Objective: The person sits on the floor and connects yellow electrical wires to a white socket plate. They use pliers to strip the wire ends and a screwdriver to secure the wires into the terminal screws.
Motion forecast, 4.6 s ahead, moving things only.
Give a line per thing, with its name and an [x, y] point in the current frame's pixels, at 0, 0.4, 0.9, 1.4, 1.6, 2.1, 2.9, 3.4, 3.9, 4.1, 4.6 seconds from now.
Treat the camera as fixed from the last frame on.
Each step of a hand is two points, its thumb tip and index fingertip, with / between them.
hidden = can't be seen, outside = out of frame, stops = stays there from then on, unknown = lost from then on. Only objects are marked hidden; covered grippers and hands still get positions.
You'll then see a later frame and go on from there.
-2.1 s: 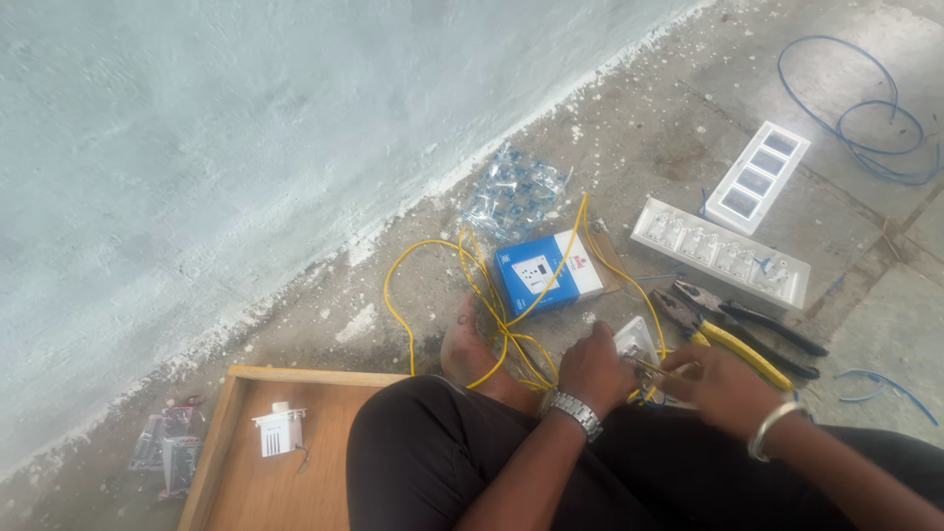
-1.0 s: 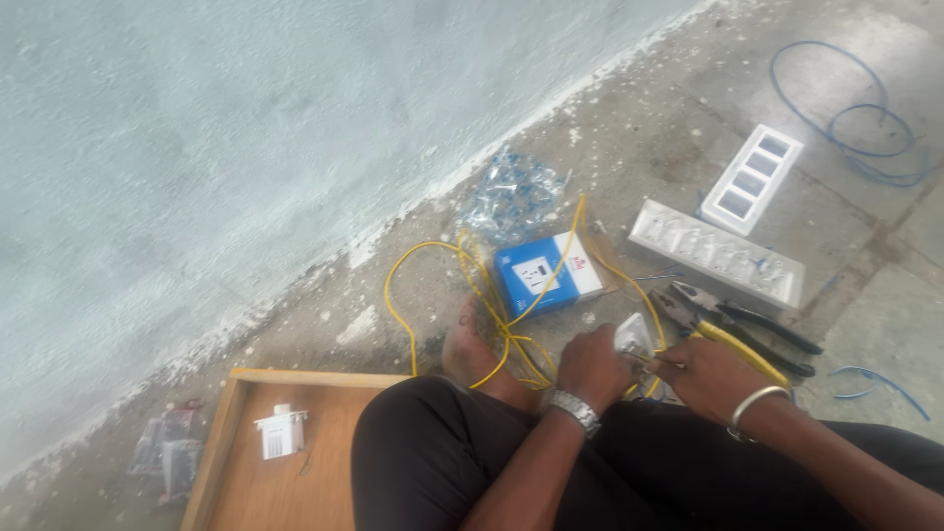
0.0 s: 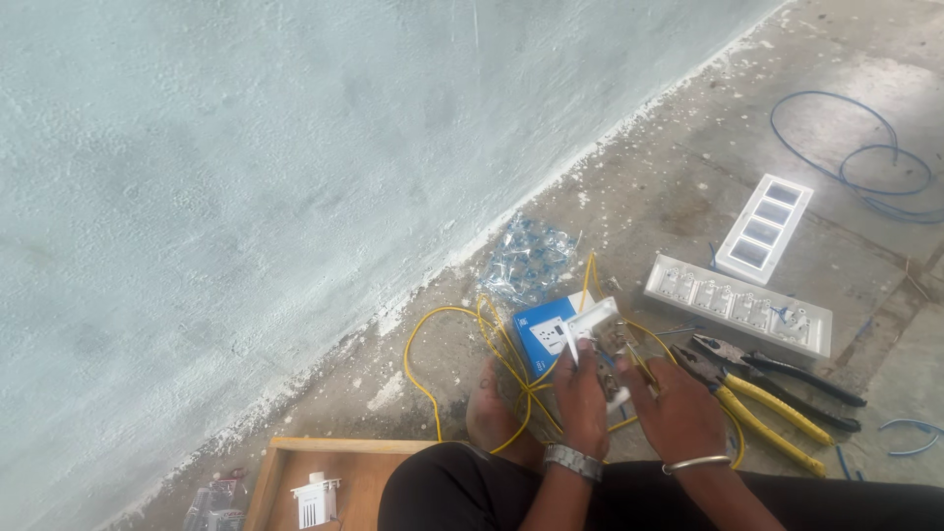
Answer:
white socket plate: [602, 348] [600, 345] [613, 341] [605, 340] [610, 343] [603, 331] [605, 330] [603, 341] [615, 390] [618, 391] [637, 405]
yellow screwdriver: [637, 358] [637, 363] [658, 355] [658, 367] [653, 366] [645, 366] [632, 388] [629, 360] [708, 364] [715, 369] [681, 402]
left hand: [580, 343]/[591, 334] [577, 343]/[596, 336] [586, 343]/[602, 333] [583, 335]/[597, 322] [585, 339]/[595, 325] [569, 330]/[574, 318] [574, 332]/[587, 325] [569, 337]/[578, 324] [606, 358]/[591, 358] [600, 357]/[590, 351] [632, 394]/[621, 390]
right hand: [623, 369]/[642, 390] [624, 368]/[628, 384] [653, 356]/[651, 360] [640, 365]/[648, 343] [642, 364]/[650, 375] [622, 357]/[637, 341] [622, 358]/[618, 361] [614, 357]/[622, 390] [712, 379]/[725, 377] [709, 392]/[719, 379] [733, 392]/[750, 354]

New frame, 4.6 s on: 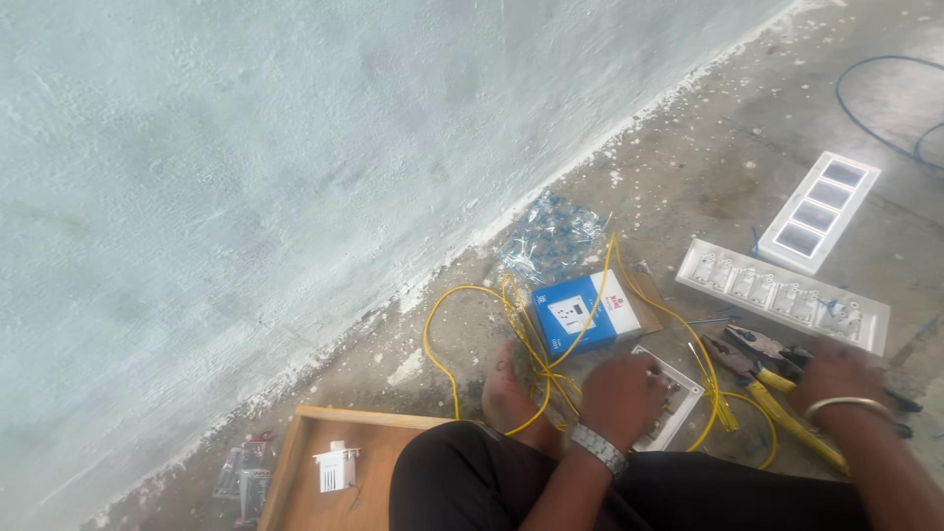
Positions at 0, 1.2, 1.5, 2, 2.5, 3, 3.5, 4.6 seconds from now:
white socket plate: [667, 398] [648, 390] stops
black-handled pliers: [789, 361] [817, 369] [794, 362] [784, 359] [861, 330] outside [930, 320] [686, 345]
long yellow wire: [543, 366] [540, 367] [489, 336] [497, 336] [535, 352] [541, 315] [561, 301] [538, 345]
left hand: [665, 386]/[653, 381] [701, 455]/[677, 442] [558, 311]/[553, 306] [599, 339]/[595, 320] [595, 400]/[595, 402] [604, 341]/[600, 333] [607, 307]/[628, 304] [646, 336]/[647, 334]
right hand: [783, 390]/[806, 350] [788, 397]/[815, 369] [825, 389]/[831, 352] [796, 385]/[847, 375] [791, 334]/[819, 361] [894, 326]/[858, 330] [806, 387]/[775, 352] [712, 442]/[705, 381]

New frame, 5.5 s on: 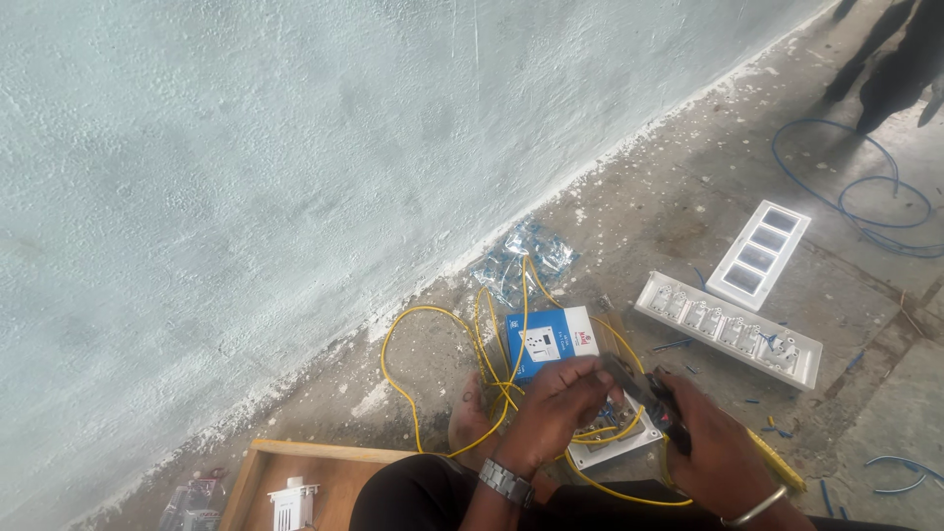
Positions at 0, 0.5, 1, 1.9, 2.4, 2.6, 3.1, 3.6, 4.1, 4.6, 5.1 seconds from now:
black-handled pliers: [652, 398] [657, 396] [736, 371] [658, 388] [664, 390] [661, 387] [728, 386] [718, 392] [814, 396] stops
long yellow wire: [504, 381] [502, 382] [506, 381] [504, 382] [507, 380] [506, 382] [510, 382] [508, 381] [515, 379] [525, 379] [523, 380]
left hand: [606, 378]/[618, 396] [683, 431]/[625, 399] [642, 384]/[621, 400] [624, 373]/[623, 381] [643, 384]/[631, 385] [682, 423]/[624, 402] [638, 383]/[623, 393] [626, 375]/[637, 392] [666, 426]/[652, 428] [656, 428]/[635, 432] [659, 430]/[642, 434]
right hand: [671, 441]/[664, 374] [680, 424]/[677, 398] [748, 402]/[754, 388] [677, 450]/[670, 416] [691, 428]/[683, 402] [682, 419]/[681, 401] [749, 413]/[758, 397] [682, 387]/[681, 359] [689, 427]/[684, 418] [685, 430]/[683, 398] [679, 429]/[674, 405]

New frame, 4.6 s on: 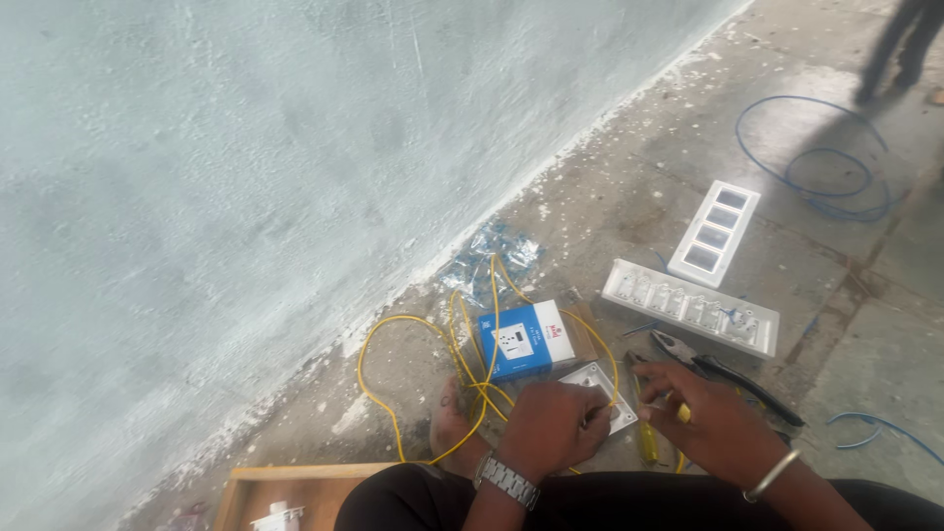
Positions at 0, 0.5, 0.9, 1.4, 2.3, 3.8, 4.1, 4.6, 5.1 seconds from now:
white socket plate: [593, 398] [593, 398] [593, 398] [593, 398] [585, 408] [561, 308] [603, 309] [491, 281] [463, 310]
long yellow wire: [482, 382] [481, 383] [480, 382] [479, 382] [477, 378] [459, 359] [493, 357] [559, 381] [537, 401]
left hand: [609, 416]/[591, 422] [612, 417]/[597, 424] [619, 410]/[614, 408] [594, 375]/[594, 378] [553, 405]/[544, 381] [539, 343]/[529, 307] [584, 352]/[571, 309] [494, 332]/[480, 300] [452, 331]/[450, 313]
right hand: [642, 415]/[640, 383] [631, 415]/[628, 391] [633, 395]/[634, 413] [616, 394]/[604, 392] [694, 343]/[669, 338] [715, 341]/[694, 337] [664, 369]/[632, 351] [652, 375]/[628, 393] [657, 375]/[649, 379]

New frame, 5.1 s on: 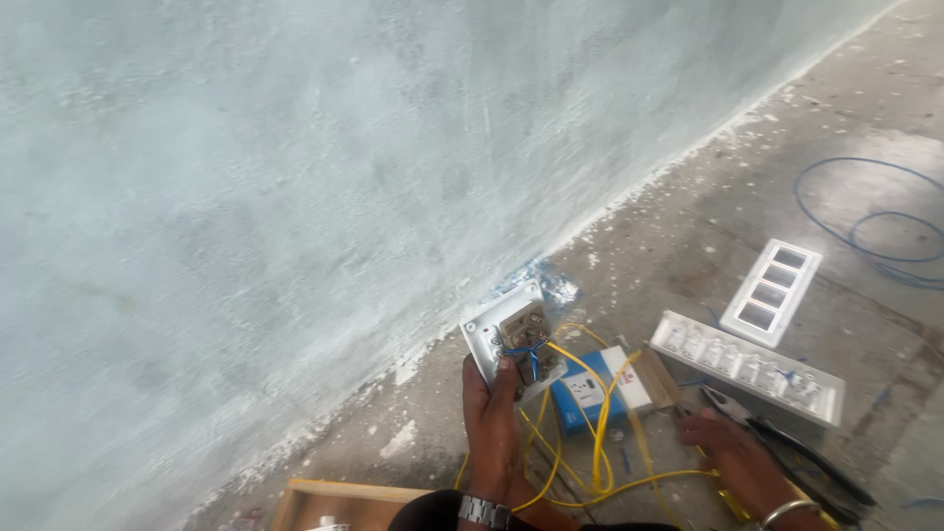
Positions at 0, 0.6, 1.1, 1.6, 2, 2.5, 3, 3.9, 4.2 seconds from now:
white socket plate: [515, 342] [509, 357] [522, 393] [532, 368] [528, 358] [596, 401] [597, 426] [604, 422] [606, 420]
black-handled pliers: [770, 440] [757, 428] [736, 432] [732, 430] [688, 401] [653, 393] [668, 397] [695, 408] [647, 482]
long yellow wire: [587, 425] [587, 425] [587, 425] [587, 425] [587, 425] [532, 399] [541, 420] [539, 406] [539, 407]
left hand: [504, 361]/[502, 345] [509, 365]/[503, 347] [523, 382]/[516, 372] [529, 372]/[522, 362] [525, 369]/[513, 354] [581, 392]/[563, 384] [602, 443]/[595, 425] [621, 413]/[613, 413] [617, 405]/[605, 408]
right hand: [703, 424]/[694, 428] [733, 480]/[770, 437] [733, 474]/[765, 446] [749, 452]/[780, 460] [695, 457]/[672, 435] [629, 434]/[630, 429] [639, 440]/[643, 428] [672, 461]/[664, 444] outside/[626, 530]

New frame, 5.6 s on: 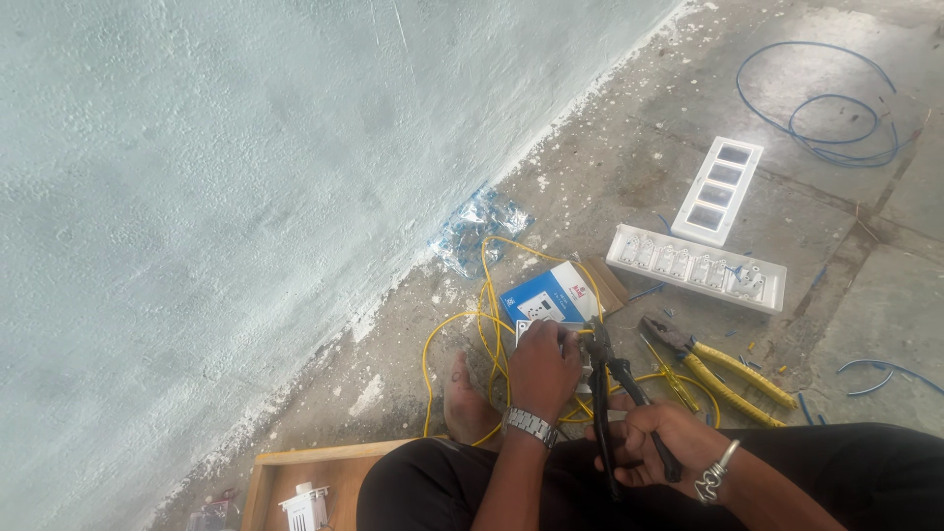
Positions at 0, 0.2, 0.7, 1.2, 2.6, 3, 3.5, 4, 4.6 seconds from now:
white socket plate: [558, 351] [558, 352] [563, 355] [579, 384] [576, 388] [558, 384] [573, 387] [580, 399] [589, 389]
black-handled pliers: [614, 386] [614, 384] [618, 381] [611, 364] [599, 348] [624, 362] [628, 357] [743, 307] [637, 355]
left hand: [573, 334]/[563, 342] [574, 334]/[564, 342] [577, 336]/[572, 334] [568, 330]/[570, 335] [557, 335]/[567, 345] [639, 391]/[593, 354] [655, 389]/[598, 379] [619, 369]/[585, 369] [591, 354]/[588, 353]
right hand: [625, 433]/[598, 408] [626, 434]/[601, 407] [629, 443]/[597, 407] [626, 427]/[609, 387] [643, 397]/[624, 344] [635, 385]/[641, 372] [648, 383]/[646, 374] [725, 340]/[721, 328] [657, 379]/[649, 362]

